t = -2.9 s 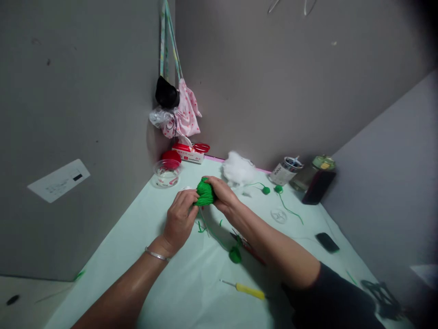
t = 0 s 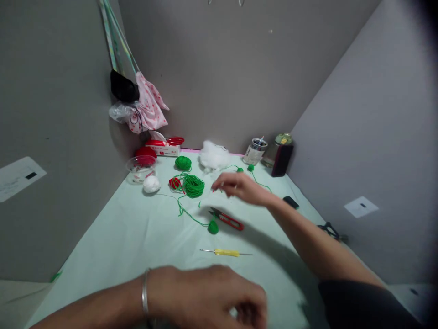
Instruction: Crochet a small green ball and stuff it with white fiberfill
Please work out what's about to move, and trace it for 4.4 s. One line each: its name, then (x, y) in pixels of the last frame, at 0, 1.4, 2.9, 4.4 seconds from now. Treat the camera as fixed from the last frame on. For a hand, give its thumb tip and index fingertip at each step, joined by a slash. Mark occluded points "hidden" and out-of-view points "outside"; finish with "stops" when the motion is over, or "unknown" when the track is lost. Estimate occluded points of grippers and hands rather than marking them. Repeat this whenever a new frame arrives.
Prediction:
small green crocheted ball: (213, 228) (213, 210) (212, 215) (219, 235)
left hand: outside/(246, 323) (227, 207)/(218, 210) (223, 212)/(216, 214) (222, 160)/(221, 150)
right hand: (223, 181)/(217, 179) (239, 204)/(237, 209) (244, 196)/(237, 196) (221, 151)/(218, 152)

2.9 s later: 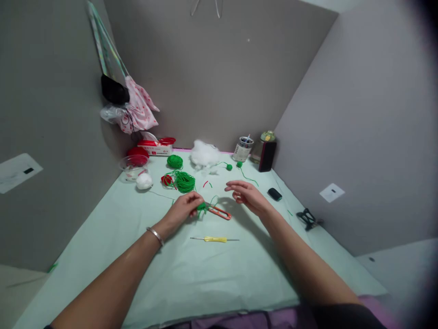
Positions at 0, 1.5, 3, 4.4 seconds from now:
small green crocheted ball: (201, 207) (208, 225) (208, 225) (207, 221)
tuft of white fiberfill: hidden hidden (189, 144) (183, 204)
left hand: (208, 200)/(203, 204) (210, 156)/(208, 147) (186, 132)/(187, 134) (194, 182)/(196, 185)
right hand: (228, 186)/(223, 188) (208, 148)/(206, 149) (194, 155)/(194, 146) (207, 224)/(194, 218)

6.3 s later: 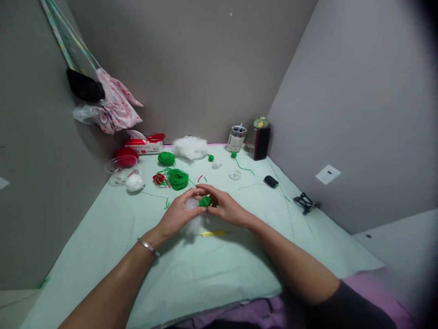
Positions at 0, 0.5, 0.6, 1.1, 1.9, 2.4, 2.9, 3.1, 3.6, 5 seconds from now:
small green crocheted ball: (205, 201) (191, 193) (189, 191) (190, 190) (201, 200) (201, 203) (200, 206) (208, 191) (201, 194) (207, 207)
tuft of white fiberfill: (194, 216) (182, 209) (180, 207) (182, 205) (193, 210) (186, 206) (197, 203) (182, 197) (196, 212) (190, 206)
left hand: (206, 207)/(206, 196) (194, 198)/(196, 188) (193, 197)/(194, 187) (194, 196)/(195, 186) (204, 204)/(203, 200) (190, 185)/(194, 185) (202, 198)/(204, 197) (187, 190)/(188, 187) (204, 197)/(198, 200) (194, 196)/(195, 191)
right hand: (206, 210)/(194, 189) (211, 190)/(205, 186) (214, 185)/(208, 184) (213, 191)/(209, 181) (212, 187)/(213, 188) (204, 205)/(210, 216) (206, 202)/(211, 211) (208, 197)/(210, 201) (203, 198)/(208, 212) (210, 207)/(211, 213)

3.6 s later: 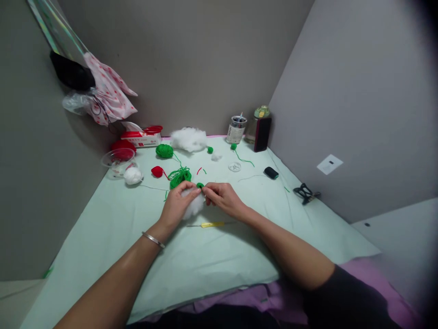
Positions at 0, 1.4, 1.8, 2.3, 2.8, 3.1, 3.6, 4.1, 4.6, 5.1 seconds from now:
small green crocheted ball: (200, 186) (206, 199) (200, 200) (210, 181) (204, 186) (206, 186) (204, 186) (201, 186) (199, 186) (196, 188)
tuft of white fiberfill: (194, 204) (188, 198) (200, 208) (191, 185) (202, 197) (201, 198) (202, 198) (197, 200) (196, 198) (193, 201)
left hand: (202, 189)/(196, 192) (192, 188)/(194, 183) (203, 194)/(212, 189) (194, 190)/(195, 177) (203, 196)/(199, 187) (203, 194)/(200, 192) (204, 194)/(199, 188) (199, 196)/(197, 192) (195, 193)/(193, 189) (192, 193)/(189, 190)
right hand: (202, 190)/(207, 204) (208, 199)/(210, 204) (203, 200)/(207, 206) (214, 183)/(218, 189) (211, 192)/(205, 194) (211, 193)/(204, 195) (211, 193)/(203, 193) (207, 195)/(202, 196) (203, 193)/(201, 195) (198, 198)/(201, 203)

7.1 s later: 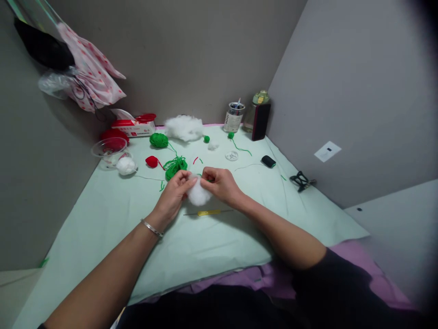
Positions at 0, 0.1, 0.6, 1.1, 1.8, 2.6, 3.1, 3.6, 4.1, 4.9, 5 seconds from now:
right hand: (202, 181)/(210, 184) (202, 181)/(208, 185) (198, 185)/(204, 187) (203, 180)/(210, 183) (199, 181)/(208, 184) (203, 182)/(209, 183) (199, 190)/(203, 187) (201, 187)/(205, 186) (204, 178)/(210, 182) (200, 181)/(209, 183) (200, 181)/(208, 183)

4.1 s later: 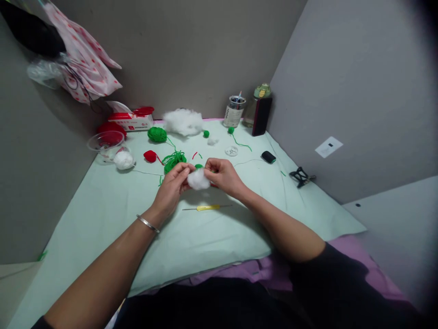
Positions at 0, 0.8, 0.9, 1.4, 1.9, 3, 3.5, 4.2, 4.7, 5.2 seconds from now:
small green crocheted ball: (199, 167) (196, 170) (197, 170) (193, 171) (189, 174) (191, 170) (190, 171) (190, 172) (196, 167) (192, 169)
tuft of white fiberfill: (198, 180) (197, 184) (197, 184) (193, 184) (190, 187) (192, 180) (197, 181) (192, 184) stops
right hand: (203, 173)/(209, 176) (199, 175)/(209, 178) (199, 176)/(207, 178) (199, 180)/(205, 180) (195, 185)/(200, 184) (200, 178)/(203, 177) (199, 175)/(207, 178) (190, 170)/(201, 181) (195, 171)/(205, 177) (195, 177)/(201, 183)

